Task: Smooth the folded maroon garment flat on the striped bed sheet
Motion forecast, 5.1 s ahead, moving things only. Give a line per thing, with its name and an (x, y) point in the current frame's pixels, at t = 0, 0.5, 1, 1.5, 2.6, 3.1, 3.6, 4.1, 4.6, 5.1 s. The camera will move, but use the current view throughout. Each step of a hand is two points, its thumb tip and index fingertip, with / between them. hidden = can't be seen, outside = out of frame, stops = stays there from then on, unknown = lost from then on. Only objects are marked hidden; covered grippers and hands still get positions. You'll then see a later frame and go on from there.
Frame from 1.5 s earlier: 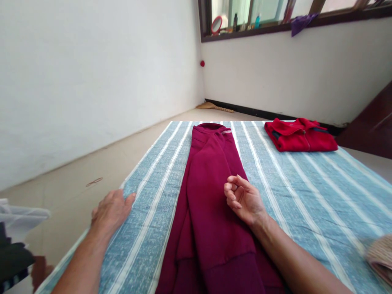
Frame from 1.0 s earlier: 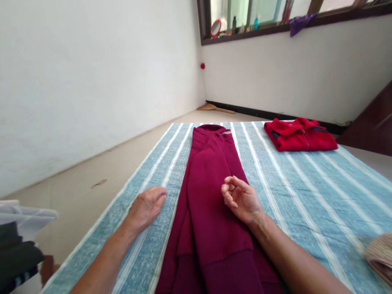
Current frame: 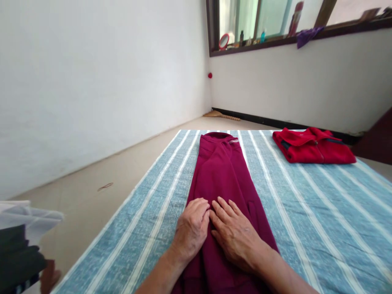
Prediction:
left hand: (206, 209)/(213, 207) (207, 210)/(213, 208) (208, 212)/(213, 206) outside/(235, 261) outside/(238, 267) outside/(240, 266) outside outside outside outside
right hand: (212, 231)/(207, 212) (212, 231)/(207, 211) (211, 230)/(208, 211) (212, 230)/(207, 212) (217, 223)/(214, 208) stops

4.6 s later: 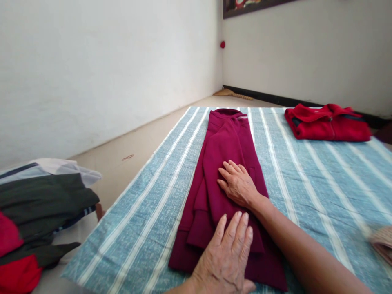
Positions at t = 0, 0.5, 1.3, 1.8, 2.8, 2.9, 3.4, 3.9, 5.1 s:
right hand: (219, 180)/(218, 170) (219, 180)/(218, 170) (233, 187)/(232, 175) stops

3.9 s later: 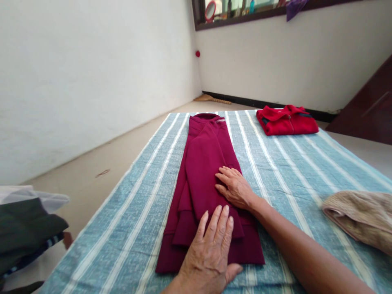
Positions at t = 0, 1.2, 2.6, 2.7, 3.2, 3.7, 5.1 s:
left hand: (244, 266)/(233, 220) (245, 267)/(235, 220) (237, 264)/(226, 216) (237, 265)/(226, 216) (235, 270)/(226, 218) (164, 217)/(182, 199) (163, 214)/(176, 199)
right hand: (217, 186)/(215, 177) (218, 186)/(216, 177) (216, 187)/(213, 177) (216, 187)/(213, 178) (216, 186)/(213, 178) (248, 202)/(231, 193) (226, 184)/(223, 183)

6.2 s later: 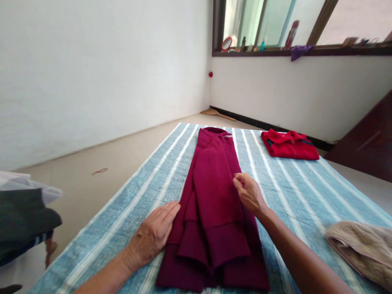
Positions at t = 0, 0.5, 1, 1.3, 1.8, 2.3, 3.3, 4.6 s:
left hand: (171, 220)/(184, 208) (166, 225)/(182, 211) (171, 231)/(175, 209) (168, 224)/(182, 214) (191, 204)/(200, 198) (171, 152)/(173, 150) (212, 195)/(211, 203) unknown
right hand: (235, 179)/(232, 183) (108, 171)/(111, 170) (100, 201)/(99, 187) (133, 205)/(135, 203) (211, 242)/(204, 229) (213, 238)/(206, 226) stops

